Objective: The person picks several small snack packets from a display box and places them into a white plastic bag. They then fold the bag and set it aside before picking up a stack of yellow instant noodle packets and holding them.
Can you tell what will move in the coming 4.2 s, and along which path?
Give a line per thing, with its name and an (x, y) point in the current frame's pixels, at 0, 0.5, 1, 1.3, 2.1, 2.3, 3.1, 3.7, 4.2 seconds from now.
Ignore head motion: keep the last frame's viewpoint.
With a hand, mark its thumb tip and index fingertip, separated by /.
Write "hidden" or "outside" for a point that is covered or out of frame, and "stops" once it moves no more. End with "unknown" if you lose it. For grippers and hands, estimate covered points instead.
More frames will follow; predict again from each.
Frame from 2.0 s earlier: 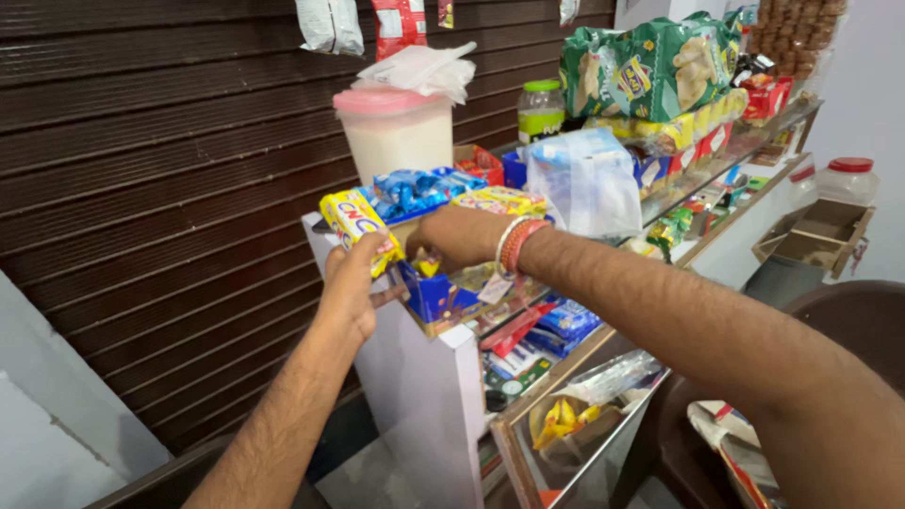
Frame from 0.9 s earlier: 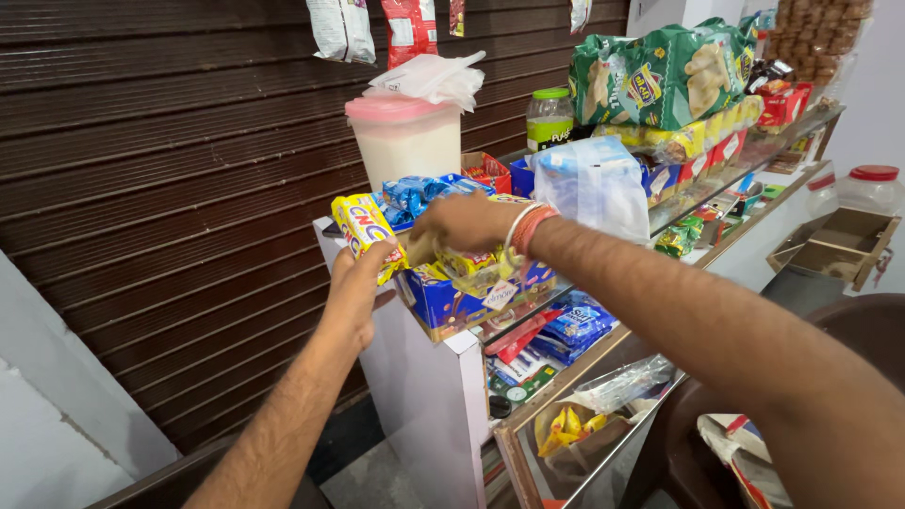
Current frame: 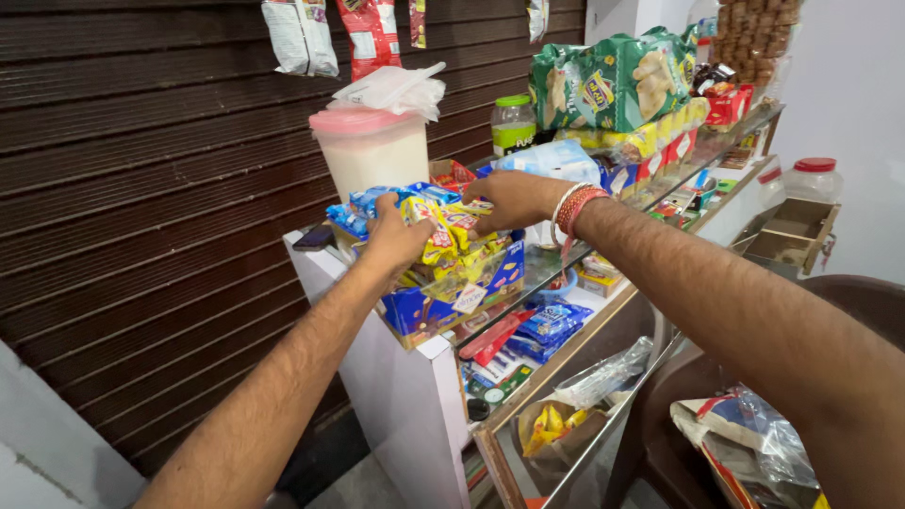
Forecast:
yellow CNC biscuit packet: (428, 230) (427, 233) (434, 233) (432, 233) (450, 231) stops
blue cardboard display box of yellow packets: (447, 291) (447, 291) (447, 291) (447, 291) (444, 290) (444, 287) (468, 274) (466, 274) (452, 275)
left hand: (434, 219)/(386, 191) (436, 254)/(425, 242) (445, 254)/(412, 230) (446, 255)/(410, 232) (415, 280)/(364, 240) (430, 299)/(365, 252) (476, 309)/(399, 258) (528, 338)/(541, 308) (529, 321)/(544, 303)
right hand: (476, 236)/(467, 202) (473, 245)/(474, 207) (486, 213)/(489, 193) (499, 221)/(492, 209) (519, 276)/(530, 233) (517, 275)/(526, 246) (542, 273)/(541, 250) (540, 282)/(541, 245) (564, 264)/(577, 246)

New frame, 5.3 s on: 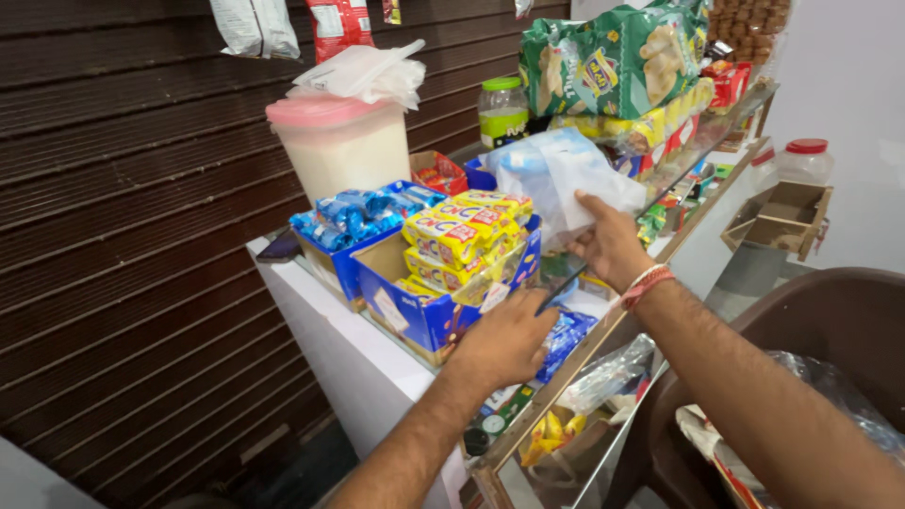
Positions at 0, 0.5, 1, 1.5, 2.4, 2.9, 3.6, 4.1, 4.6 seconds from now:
translucent white plastic bag of blue packets: (561, 181) (546, 119) (586, 83) (636, 256) (647, 318) (620, 205) (568, 169) (559, 174) (615, 132)
left hand: (538, 348)/(551, 317) (544, 344)/(553, 320) (542, 351)/(551, 318) (586, 364)/(534, 252) (574, 305)/(542, 269) (531, 185)/(503, 128) (500, 151)/(490, 99) (446, 152)/(431, 148) (445, 168)/(453, 174)
right hand: (581, 193)/(577, 193) (578, 80)/(567, 83) (657, 52)/(642, 2) (667, 143)/(656, 160) (648, 300)/(629, 294) (615, 229)/(571, 215) (598, 191)/(553, 187) (622, 171)/(585, 174) (673, 44)/(681, 77)

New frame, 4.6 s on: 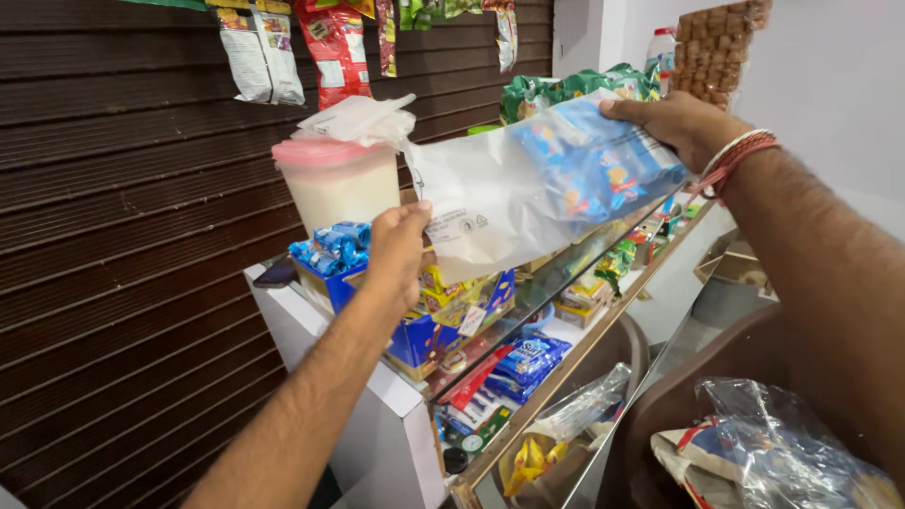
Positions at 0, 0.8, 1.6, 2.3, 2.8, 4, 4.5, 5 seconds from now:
translucent white plastic bag of blue packets: (544, 181) (584, 186) (578, 178) (571, 218) (533, 226) (560, 192) (551, 183) (531, 208)
left hand: (426, 208)/(433, 212) (459, 234)/(483, 233) (460, 229)/(496, 217) (453, 254)/(479, 239) (430, 211)/(434, 213) (449, 207)/(491, 218) (462, 208)/(470, 197) (465, 206)/(474, 212)
right hand: (606, 111)/(617, 135) (599, 102)/(623, 96) (635, 71)/(621, 72) (641, 176)/(620, 169) (613, 216)/(588, 205) (633, 149)/(627, 136) (599, 200)/(589, 176) (610, 215)/(574, 198)

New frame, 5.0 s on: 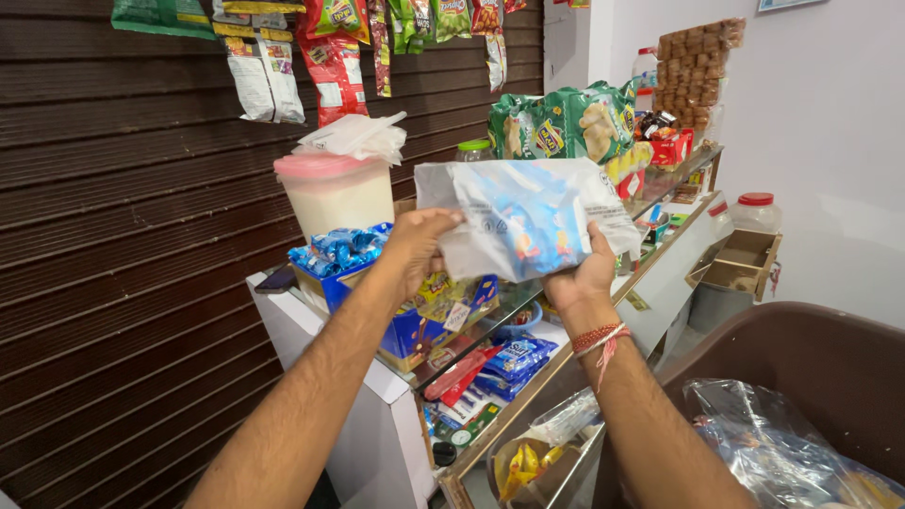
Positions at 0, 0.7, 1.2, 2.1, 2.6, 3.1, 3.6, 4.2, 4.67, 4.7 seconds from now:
translucent white plastic bag of blue packets: (519, 218) (519, 224) (513, 232) (508, 271) (510, 288) (516, 291) (512, 294) (509, 299) (513, 310) (513, 310)
small blue snack packet: hidden hidden (404, 178) (372, 263) (382, 309) (390, 309) stops
small blue snack packet: hidden hidden (490, 218) (498, 262) (497, 280) (502, 284) (497, 286) (491, 288) stops
left hand: (457, 215)/(466, 221) (482, 193)/(479, 212) (380, 161)/(381, 181) (378, 289)/(357, 282) (381, 298)/(368, 299) (388, 307)/(380, 294) (385, 320)/(378, 300) (385, 254)/(365, 253) (466, 293)/(480, 279) (469, 297)/(487, 277)
right hand: (593, 223)/(560, 208) (577, 244)/(557, 231) (581, 262)/(557, 249) (583, 318)/(559, 295) (585, 334)/(562, 312) (591, 334)/(567, 313) (589, 336)/(566, 315) (585, 338)/(561, 319) (579, 342)/(555, 323) (578, 342)/(555, 323)

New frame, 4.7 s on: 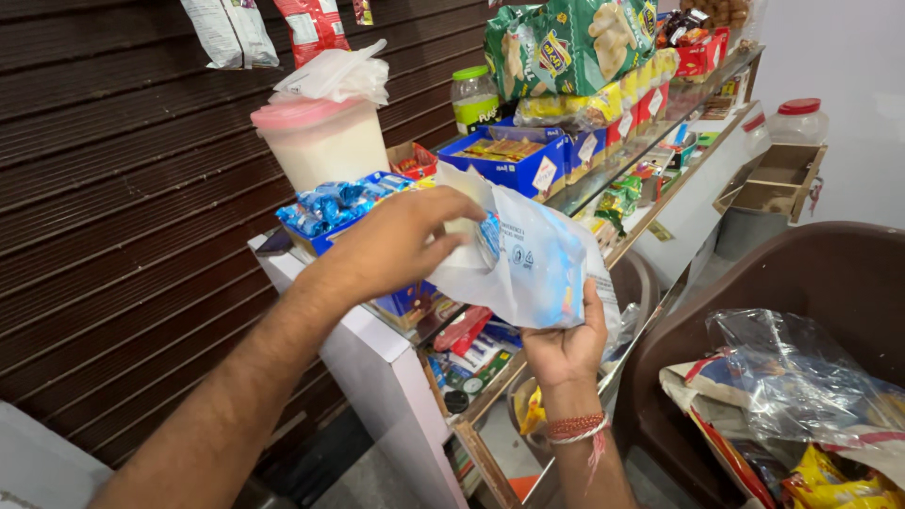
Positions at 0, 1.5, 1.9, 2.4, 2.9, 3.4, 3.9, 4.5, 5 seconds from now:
small blue snack packet: (489, 235) (379, 232) (390, 247) (394, 253) (397, 243) (398, 237) (400, 252) (398, 253) (391, 251)
left hand: (462, 241)/(481, 217) (367, 247)/(388, 210) (366, 250)/(399, 232) (368, 256)/(403, 242) (380, 266)/(399, 233) (378, 258)/(402, 227) (368, 254)/(409, 240) (383, 249)/(402, 238) (368, 242)/(383, 236)
right hand: (590, 281)/(565, 262) (616, 289)/(589, 267) (616, 287)/(590, 266) (616, 289)/(588, 267) stops

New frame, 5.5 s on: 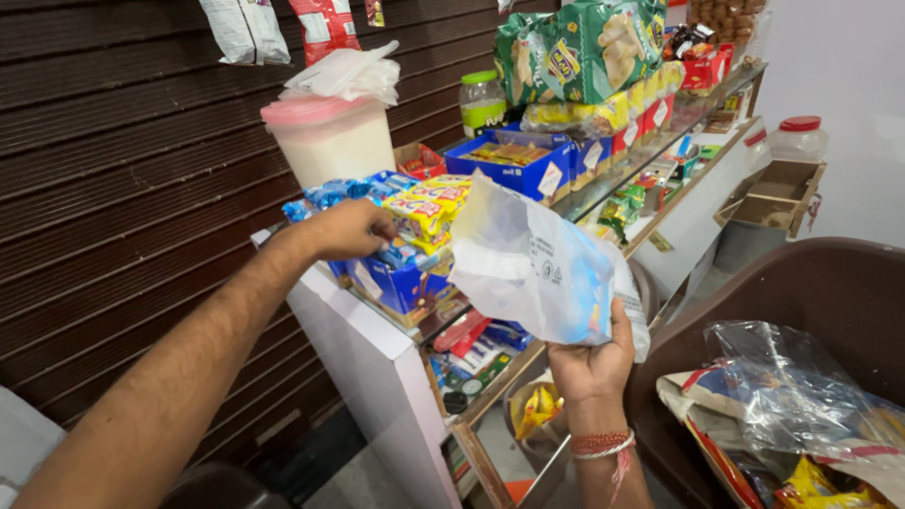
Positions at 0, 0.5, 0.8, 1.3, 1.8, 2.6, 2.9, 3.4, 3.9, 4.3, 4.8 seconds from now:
translucent white plastic bag of blue packets: (537, 264) (535, 268) (535, 270) (534, 272) (533, 274) (540, 273) (541, 273) (541, 276) (549, 276) (539, 279) (547, 292)
left hand: (378, 247)/(390, 240) (367, 252)/(383, 235) (371, 257)/(385, 237) (370, 253)/(385, 245) (374, 252)/(394, 248) (371, 234)/(384, 232) (392, 265)/(414, 264) (397, 266)/(408, 264) (358, 230)/(375, 228) (406, 236)/(409, 234) (550, 353)/(571, 294)

